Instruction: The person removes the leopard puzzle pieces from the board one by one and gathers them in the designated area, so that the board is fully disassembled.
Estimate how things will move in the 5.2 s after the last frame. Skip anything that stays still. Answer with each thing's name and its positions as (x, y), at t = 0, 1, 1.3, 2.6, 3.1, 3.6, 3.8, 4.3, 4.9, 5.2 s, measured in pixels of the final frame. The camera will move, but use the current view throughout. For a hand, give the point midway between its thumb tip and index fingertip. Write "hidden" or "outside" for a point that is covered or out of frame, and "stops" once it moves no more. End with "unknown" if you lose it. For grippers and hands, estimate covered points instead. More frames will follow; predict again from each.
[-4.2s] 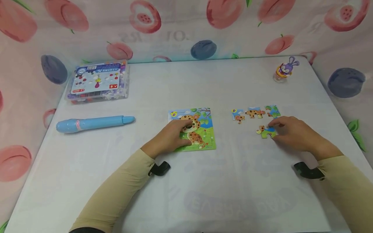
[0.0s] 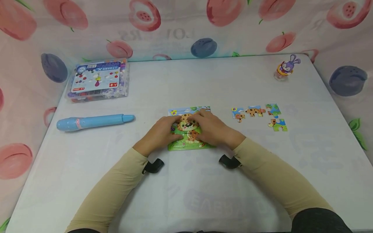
leopard face puzzle piece: (191, 126) (193, 124) (218, 121) (260, 126) (263, 128) stops
right hand: (193, 128) (202, 121) (222, 119) (263, 127) (267, 127) (268, 127) (267, 124) (250, 121) (228, 125) (215, 125)

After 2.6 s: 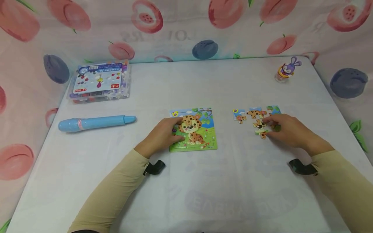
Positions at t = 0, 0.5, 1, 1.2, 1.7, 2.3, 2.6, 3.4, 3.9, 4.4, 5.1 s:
right hand: (264, 128) (268, 129) (269, 128) (268, 126) (252, 122) (229, 126) (217, 127) (195, 130) (190, 131) (188, 131) (186, 129)

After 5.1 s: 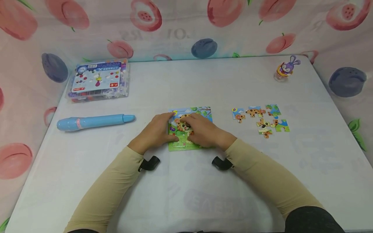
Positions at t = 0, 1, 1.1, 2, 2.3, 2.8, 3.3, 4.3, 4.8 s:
leopard cheek and flower puzzle piece: (178, 128) (179, 128) (179, 128) (195, 124) (211, 122) (234, 127) (242, 129) (244, 127) (245, 127)
right hand: (185, 128) (182, 127) (182, 127) (197, 122) (216, 121) (238, 126) (246, 131) (251, 126) (235, 125)

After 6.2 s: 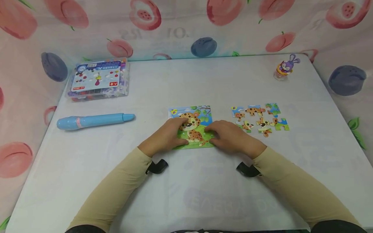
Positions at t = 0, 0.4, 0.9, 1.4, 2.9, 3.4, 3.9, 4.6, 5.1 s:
green corner puzzle piece with tail: (205, 138) (205, 138) (205, 135) (204, 131) (215, 130) (246, 127) (269, 128) (284, 135) (282, 140)
right hand: (208, 135) (208, 138) (207, 135) (206, 129) (217, 129) (250, 128) (273, 130) (287, 137) (285, 142)

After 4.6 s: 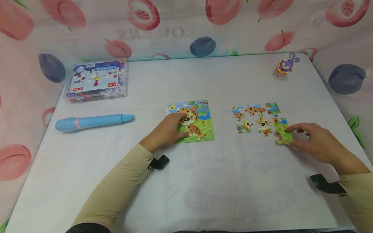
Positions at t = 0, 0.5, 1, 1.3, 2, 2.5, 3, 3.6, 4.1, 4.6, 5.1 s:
leopard body puzzle piece: (192, 132) (192, 132) (192, 132) (192, 132) (192, 132) (192, 132) (191, 132) (190, 132) (194, 129) (217, 126) (243, 125)
right hand: (287, 137) (285, 141) (282, 134) (265, 128) (215, 125) (197, 132) (195, 132) (194, 133) (197, 129) (222, 126) (249, 126)

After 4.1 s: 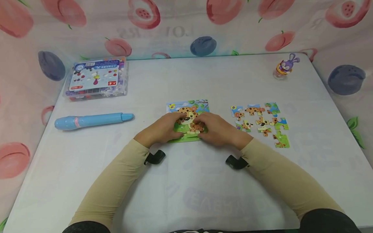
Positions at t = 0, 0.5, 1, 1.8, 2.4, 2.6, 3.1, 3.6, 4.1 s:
leopard body puzzle piece: (194, 129) (217, 126) (243, 125) (266, 135) (266, 141) stops
right hand: (197, 129) (222, 125) (249, 125) (271, 136) (270, 143) (270, 144) (269, 144) stops

